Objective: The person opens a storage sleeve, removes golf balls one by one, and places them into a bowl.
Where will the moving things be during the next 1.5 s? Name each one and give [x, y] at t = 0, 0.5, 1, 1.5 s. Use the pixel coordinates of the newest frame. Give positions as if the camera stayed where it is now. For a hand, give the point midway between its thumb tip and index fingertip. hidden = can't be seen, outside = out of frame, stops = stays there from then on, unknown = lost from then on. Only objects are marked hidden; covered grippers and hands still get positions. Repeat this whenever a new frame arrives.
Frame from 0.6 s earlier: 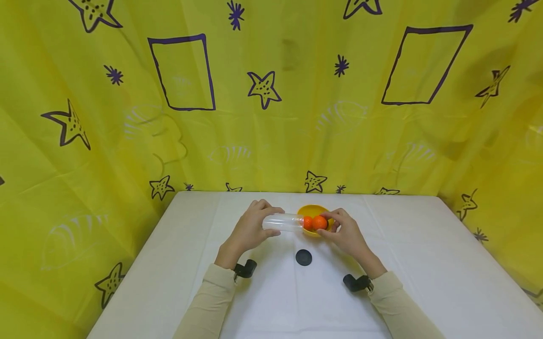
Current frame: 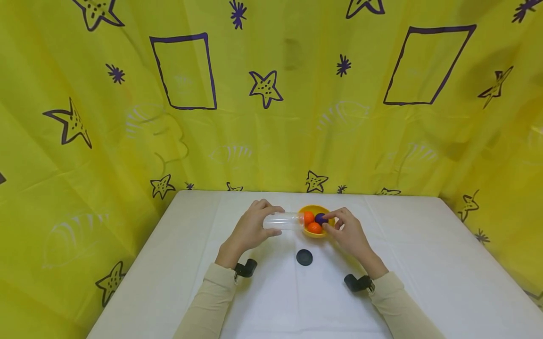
right hand: [327, 223] [328, 221] [331, 221] [341, 218]

